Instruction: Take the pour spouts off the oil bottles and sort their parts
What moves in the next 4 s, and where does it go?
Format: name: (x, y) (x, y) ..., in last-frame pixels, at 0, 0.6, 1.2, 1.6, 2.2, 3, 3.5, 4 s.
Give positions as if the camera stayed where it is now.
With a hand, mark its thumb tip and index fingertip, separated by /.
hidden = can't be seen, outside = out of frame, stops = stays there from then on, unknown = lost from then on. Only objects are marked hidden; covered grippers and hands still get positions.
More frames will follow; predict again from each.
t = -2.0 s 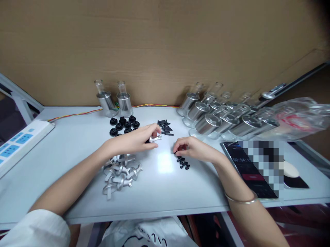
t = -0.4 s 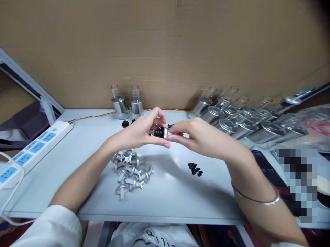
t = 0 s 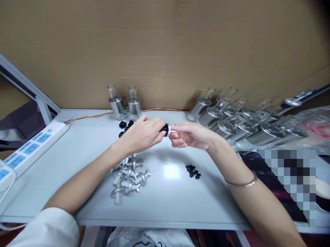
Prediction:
silver pour spout: (171, 131) (162, 124) (184, 126) (181, 129) (166, 138) (147, 166) stops
black ribbed stopper: (165, 130) (156, 123) (137, 128) (130, 130) (130, 129) hidden hidden hidden
steel-sleeved glass oil bottle: (199, 108) (199, 108) (199, 108) (199, 108) (199, 108) (199, 108) (198, 107) (191, 100)
left hand: (164, 131)/(160, 133) (158, 113)/(151, 128) (139, 129)/(137, 128) (127, 133)/(131, 132) (129, 133)/(132, 130) (138, 132)/(139, 129) (134, 121)/(135, 120) (128, 103)/(125, 90)
right hand: (168, 128)/(177, 138) (165, 127)/(169, 134) (188, 125)/(183, 128) (184, 130)/(182, 132) (171, 140)/(169, 143) (151, 166)/(151, 166) (201, 92)/(198, 88) (195, 86)/(193, 75)

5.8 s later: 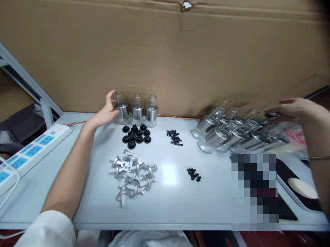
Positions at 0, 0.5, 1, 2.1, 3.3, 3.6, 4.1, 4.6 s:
steel-sleeved glass oil bottle: hidden hidden hidden (173, 149) (175, 154) (173, 154) (177, 152) (170, 113)
silver pour spout with black stopper: hidden hidden hidden (180, 133) (179, 133) (192, 127) (193, 129) (184, 90)
black spout lever: hidden hidden hidden (189, 126) (195, 118) (221, 103) (204, 121) (184, 83)
left hand: (122, 112)/(115, 92) (124, 95)/(104, 66) (166, 133)/(170, 118) (183, 140)/(187, 131) (184, 143)/(185, 129) (187, 156)/(186, 137) (153, 155)/(159, 137) (145, 149)/(149, 134)

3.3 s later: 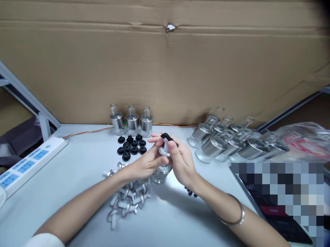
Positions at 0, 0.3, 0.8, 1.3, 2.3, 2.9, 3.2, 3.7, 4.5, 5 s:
steel-sleeved glass oil bottle: (161, 170) (163, 169) (165, 166) (163, 124) stops
silver pour spout with black stopper: (166, 148) (176, 143) (180, 143) (172, 104) (161, 151) (162, 152) (161, 157) (166, 162) (151, 153) (150, 153)
black spout lever: (169, 139) (182, 131) (183, 138) (171, 97) (166, 145) (170, 145) (169, 148) (177, 159) (177, 151) (176, 152)
left hand: (171, 158)/(177, 141) (176, 171)/(177, 149) (142, 170)/(150, 150) (134, 164)/(140, 146) (160, 157)/(168, 143) (163, 163)/(167, 153) (166, 167)/(159, 163) (167, 167)/(163, 166) (157, 161)/(148, 158) (155, 161)/(147, 157)
right hand: (168, 141)/(154, 147) (178, 136)/(168, 144) (169, 155)/(177, 147) (162, 112)/(169, 105) (161, 142)/(151, 142) (159, 157)/(165, 159) (160, 159)/(169, 157) (180, 149)/(173, 161) (181, 152)/(177, 152) (206, 171)/(201, 169)

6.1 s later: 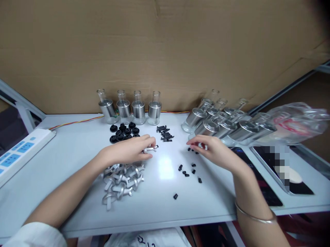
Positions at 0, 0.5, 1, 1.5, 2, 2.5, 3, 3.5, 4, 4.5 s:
silver pour spout with black stopper: (150, 150) (161, 153) (159, 153) (160, 156) (158, 156) (157, 157) (156, 156) stops
bunch of small black caps: (187, 172) (188, 173) (185, 169) (181, 168) (180, 167) (178, 167) (175, 166) (173, 166) (174, 170) (172, 169)
left hand: (151, 155)/(151, 153) (163, 166)/(160, 159) (162, 167)/(158, 159) (163, 167)/(158, 161) (163, 167)/(157, 162) (160, 167)/(154, 164) (158, 166)/(155, 162) (158, 165)/(154, 162) stops
right hand: (191, 147)/(188, 149) (175, 193)/(205, 162) (182, 172)/(187, 143) (172, 169)/(168, 162) (166, 161)/(173, 167) (158, 158)/(161, 165) (178, 142)/(168, 156) (170, 148)/(165, 164) (181, 147)/(167, 150) (167, 174)/(171, 150)

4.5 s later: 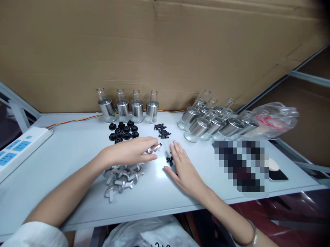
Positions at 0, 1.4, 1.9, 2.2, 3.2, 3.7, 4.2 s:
silver pour spout with black stopper: (154, 148) (159, 145) (155, 144) (153, 143) (148, 143) (149, 145) (167, 148)
left hand: (158, 155)/(153, 153) (161, 149)/(158, 152) (157, 148)/(154, 150) (156, 146)/(153, 149) (152, 146)/(147, 150) (151, 148)/(148, 151) (163, 149)/(165, 152)
right hand: (165, 167)/(169, 145) (172, 142)/(171, 151) (177, 150)/(171, 147) (174, 151)/(167, 147) (170, 147)/(165, 148) (169, 148)/(166, 148) (167, 154)/(167, 154)

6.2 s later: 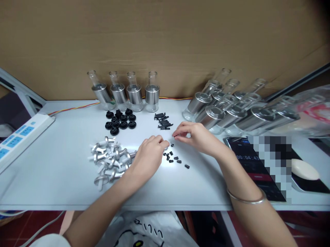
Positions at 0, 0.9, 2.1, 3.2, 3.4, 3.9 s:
silver pour spout with black stopper: (166, 146) (159, 142) (156, 146) hidden hidden (158, 150)
left hand: (158, 148)/(168, 148) (163, 142)/(167, 140) (158, 147)/(160, 145) (151, 143)/(157, 143) (153, 146)/(158, 146) (159, 152)/(163, 150)
right hand: (176, 137)/(174, 139) (175, 152)/(177, 153) (170, 141)/(167, 141) (170, 144)/(165, 146) (176, 146)/(172, 147) (187, 158)/(182, 162)

